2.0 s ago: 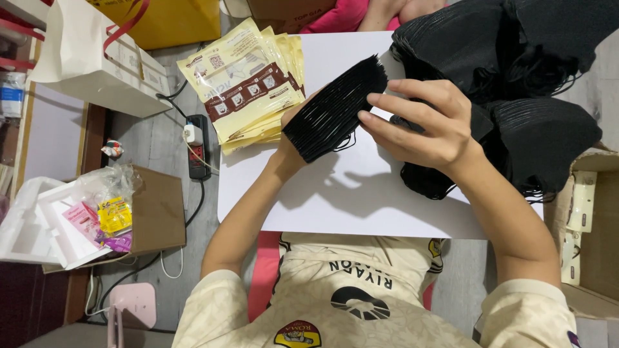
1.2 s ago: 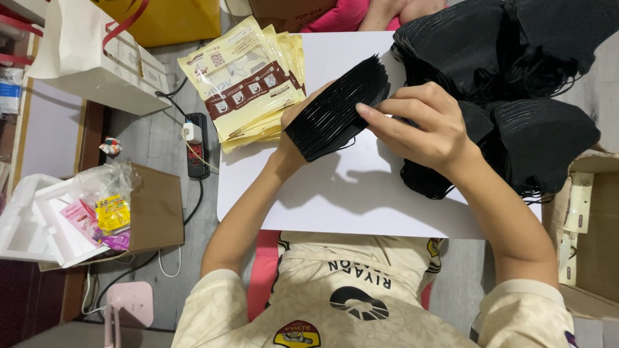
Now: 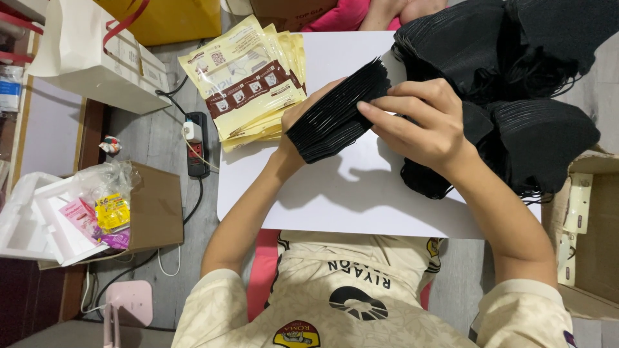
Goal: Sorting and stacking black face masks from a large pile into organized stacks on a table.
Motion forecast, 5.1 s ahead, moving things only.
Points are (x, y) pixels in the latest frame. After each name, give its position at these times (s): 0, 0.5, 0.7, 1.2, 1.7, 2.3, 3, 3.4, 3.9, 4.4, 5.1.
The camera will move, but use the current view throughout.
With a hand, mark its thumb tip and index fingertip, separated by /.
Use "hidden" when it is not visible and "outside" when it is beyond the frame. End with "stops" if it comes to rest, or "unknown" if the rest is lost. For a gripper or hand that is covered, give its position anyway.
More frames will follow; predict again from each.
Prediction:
stack of black face masks: (337, 112) (336, 113) (337, 113) (337, 114) (338, 114) (338, 115) (338, 116) (356, 124) (369, 125) (354, 102) (359, 107)
left hand: (344, 114)/(345, 88) (342, 112)/(343, 87) (342, 112)/(344, 89) (343, 113)/(345, 89) (343, 112)/(344, 89) (345, 112)/(346, 89) (347, 112)/(346, 88) (354, 122)/(362, 96) (369, 137)/(374, 117) (352, 101)/(336, 125) (357, 104)/(364, 111)
right hand: (374, 112)/(362, 107) (374, 113)/(362, 119) (370, 115)/(361, 113) (368, 112)/(358, 113) (368, 113)/(357, 121) (360, 112)/(357, 110) (366, 114)/(356, 113) (383, 113)/(367, 103) (388, 112)/(389, 94) (440, 111)/(439, 93) (448, 121)/(452, 101)

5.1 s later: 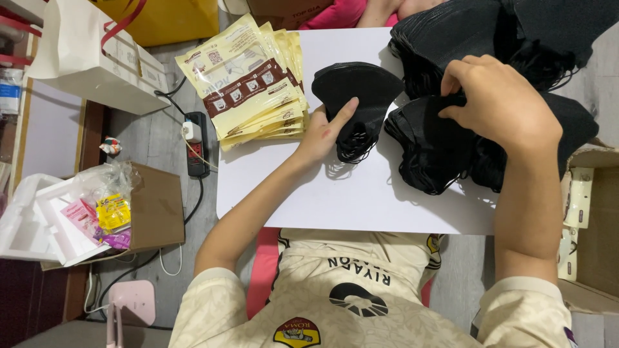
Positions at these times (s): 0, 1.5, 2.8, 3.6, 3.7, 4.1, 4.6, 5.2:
stack of black face masks: (358, 103) (353, 91) (355, 111) (350, 100) (350, 100) (365, 112) (336, 182) (346, 190)
single black face mask: (435, 135) (351, 135) hidden hidden hidden hidden hidden hidden
left hand: (356, 101)/(363, 107) (351, 113)/(356, 107) (346, 111)/(357, 102) (331, 110)/(348, 94) (333, 112)/(348, 97) (324, 126)/(323, 69) (341, 188)/(327, 169) (346, 199)/(336, 180)
right hand: (447, 116)/(451, 96) (366, 118)/(373, 112) (370, 97)/(376, 55) (365, 98)/(372, 81) (364, 97)/(375, 88) (382, 105)/(396, 92) (341, 190)/(338, 154) (336, 208)/(346, 159)

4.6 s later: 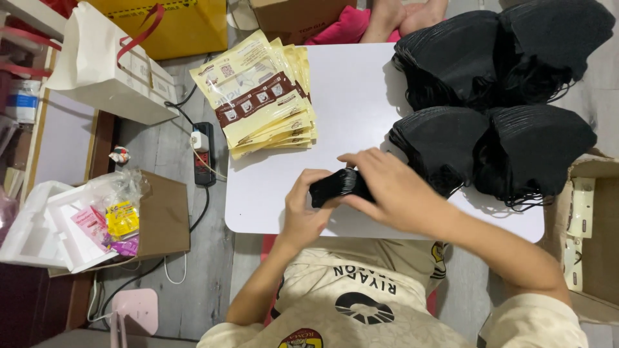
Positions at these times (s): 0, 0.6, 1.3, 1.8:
stack of black face masks: (340, 189) (349, 197) (351, 198) (350, 202)
left hand: (345, 194)/(332, 177) (349, 206)/(339, 187) (351, 202)/(343, 188) (346, 210)/(336, 191)
right hand: (345, 197)/(342, 161) (340, 215)/(350, 167) (336, 207)/(346, 182) (353, 208)/(360, 200)

